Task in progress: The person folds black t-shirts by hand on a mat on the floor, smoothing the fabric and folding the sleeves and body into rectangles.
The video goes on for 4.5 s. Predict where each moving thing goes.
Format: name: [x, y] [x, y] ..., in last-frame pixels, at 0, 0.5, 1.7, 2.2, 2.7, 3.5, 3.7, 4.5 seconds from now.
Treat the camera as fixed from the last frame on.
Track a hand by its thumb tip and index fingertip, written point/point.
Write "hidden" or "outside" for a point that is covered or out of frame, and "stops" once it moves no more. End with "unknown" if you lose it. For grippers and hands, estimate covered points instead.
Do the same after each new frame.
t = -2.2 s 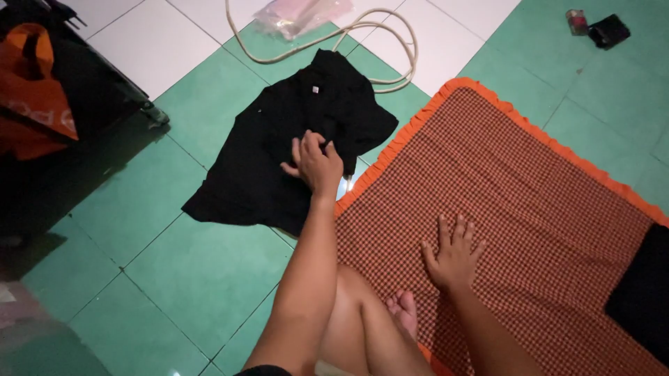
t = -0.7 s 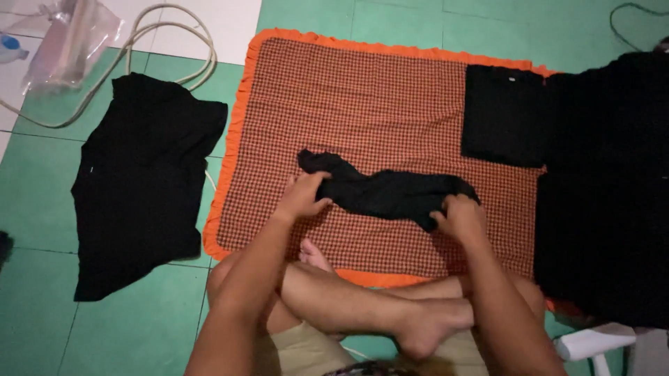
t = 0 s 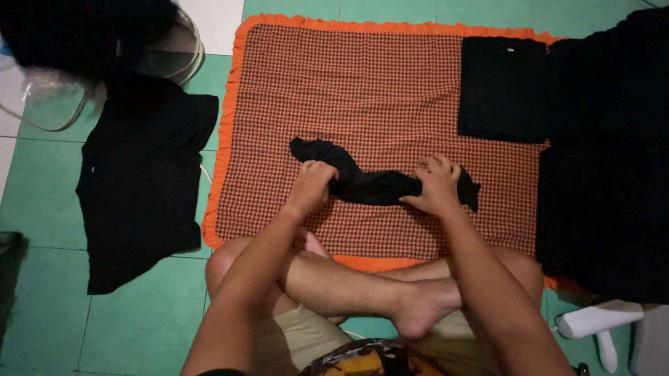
left hand: [326, 180]/[336, 175] [316, 173]/[333, 155] [333, 199]/[332, 181] [332, 187]/[335, 177] [336, 178]/[334, 174] [344, 194]/[330, 183] [336, 186]/[325, 190] [329, 181]/[323, 178]
right hand: [406, 197]/[419, 181] [424, 188]/[427, 176] [424, 178]/[424, 175] [418, 184]/[419, 181] [415, 186]/[417, 185] [416, 187]/[428, 184] [414, 189]/[426, 185] [414, 191]/[425, 194]

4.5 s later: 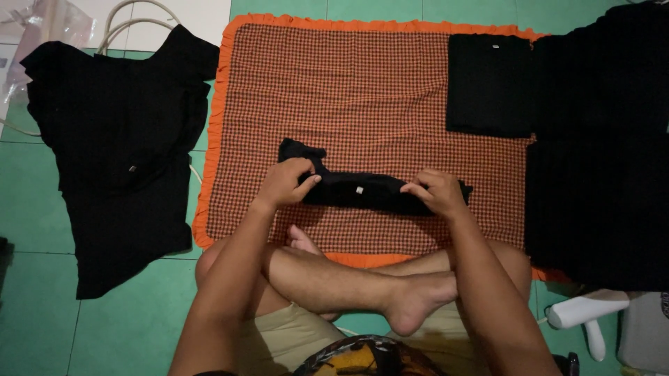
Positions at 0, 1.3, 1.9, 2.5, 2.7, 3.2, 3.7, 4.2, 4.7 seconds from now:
black t-shirt: [368, 192] [367, 189] [372, 182] [369, 184] [370, 188] [371, 189] [364, 188] [476, 105] [487, 120]
left hand: [318, 178]/[312, 175] [324, 161]/[315, 157] [357, 69]/[339, 56] [315, 162]/[323, 152] [318, 188]/[321, 169] [332, 166]/[333, 156] [308, 182]/[320, 161] [435, 52]/[469, 31] [462, 75]/[450, 74]
right hand: [402, 186]/[413, 189] [398, 178]/[401, 179] [396, 187]/[399, 191] [398, 174]/[400, 175] [401, 172]/[399, 171] [411, 179]/[414, 179] [400, 202]/[400, 183] [490, 160]/[504, 161] [445, 163]/[459, 157]

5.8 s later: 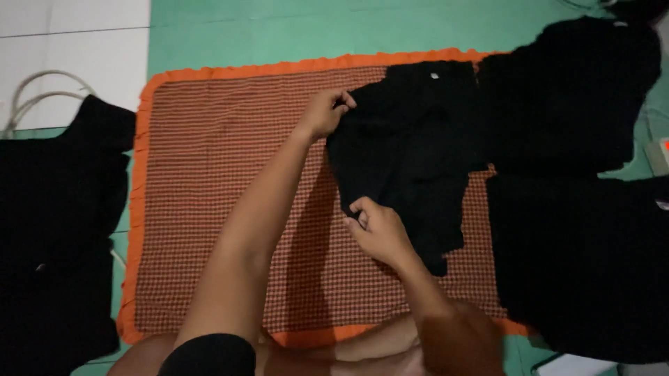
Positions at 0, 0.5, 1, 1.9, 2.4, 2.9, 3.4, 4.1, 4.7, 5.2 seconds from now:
black t-shirt: [399, 167] [308, 186] [305, 190] [294, 198] [298, 194] [297, 191] [297, 191] [284, 196] [235, 190] [238, 190]
left hand: [347, 106]/[353, 103] [229, 127]/[220, 104] [254, 252]/[237, 248] [232, 271]/[223, 239] [246, 259]/[228, 245] [241, 245]/[233, 243] [246, 235]/[234, 234] [226, 232]/[235, 229] [163, 230]/[159, 232] [166, 242]/[164, 227]
right hand: [351, 222]/[352, 210] [238, 257]/[233, 219] [324, 252]/[333, 227] [321, 259]/[332, 226] [319, 260]/[332, 227] [321, 256]/[335, 223] [248, 162]/[241, 145] [223, 114]/[219, 111] [171, 132]/[154, 123] [199, 159]/[178, 145]

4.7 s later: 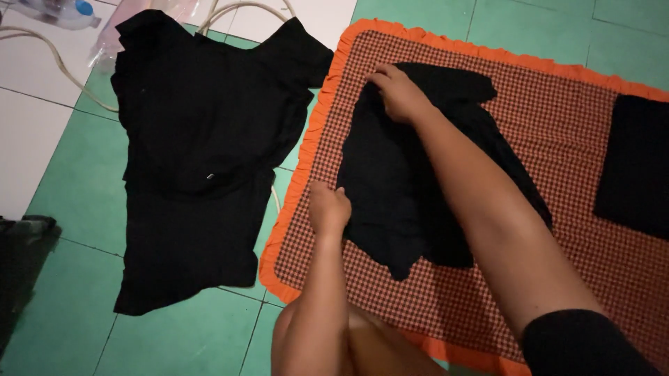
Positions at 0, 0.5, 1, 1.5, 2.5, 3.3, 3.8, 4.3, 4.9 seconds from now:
black t-shirt: [429, 175] [431, 177] [434, 173] [433, 175] [444, 170] [459, 176] [492, 190] [482, 195] [490, 196]
left hand: [339, 189]/[329, 189] [339, 203]/[339, 186] [351, 212]/[350, 190] [356, 211]/[350, 190] [343, 207]/[345, 185] [401, 246]/[402, 235] [392, 244]/[400, 237] [404, 260]/[399, 236] [594, 153]/[595, 154]
right hand: [381, 91]/[366, 76] [393, 129]/[377, 107] [472, 209]/[472, 200] [547, 205]/[552, 204] [540, 195]/[550, 186] [552, 235]/[550, 239] outside/[657, 267] [593, 297]/[602, 299] [591, 278]/[597, 273]

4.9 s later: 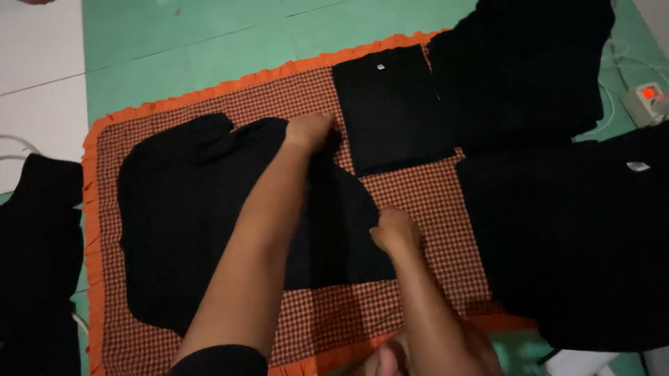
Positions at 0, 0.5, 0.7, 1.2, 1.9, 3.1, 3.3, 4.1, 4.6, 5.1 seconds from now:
black t-shirt: [251, 214] [259, 204] [265, 197] [266, 196] [264, 201] [252, 197] [253, 197] [244, 199] [237, 204] [237, 204]
left hand: [319, 128]/[327, 126] [326, 79]/[328, 71] [340, 57]/[337, 57] [341, 66]/[342, 64] [272, 111]/[277, 100] [157, 101]/[153, 91] [124, 119]/[126, 120] [144, 253]/[122, 232] [154, 337]/[148, 307] [145, 336]/[140, 308]
right hand: [375, 231]/[386, 220] [382, 246]/[383, 247] [382, 245]/[385, 242] [393, 240]/[391, 244] [378, 216]/[385, 200] [313, 242]/[310, 206] [314, 245]/[310, 207] [317, 244]/[312, 207] [324, 240]/[324, 206] [208, 313]/[209, 262]

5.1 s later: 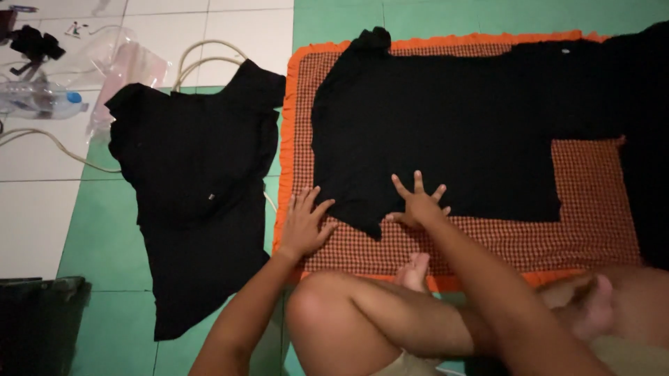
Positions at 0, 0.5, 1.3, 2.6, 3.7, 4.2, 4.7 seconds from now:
left hand: [338, 223]/[333, 201] [353, 212]/[340, 192] [340, 197]/[338, 193] [347, 175]/[338, 176] [390, 199]/[383, 195] [383, 214]/[379, 207] [386, 215]/[378, 212]
right hand: [388, 220]/[395, 178] [385, 223]/[391, 180] [391, 203]/[393, 181] [399, 217]/[396, 177] [464, 207]/[488, 205] [489, 208]/[504, 205] [494, 208]/[507, 207]

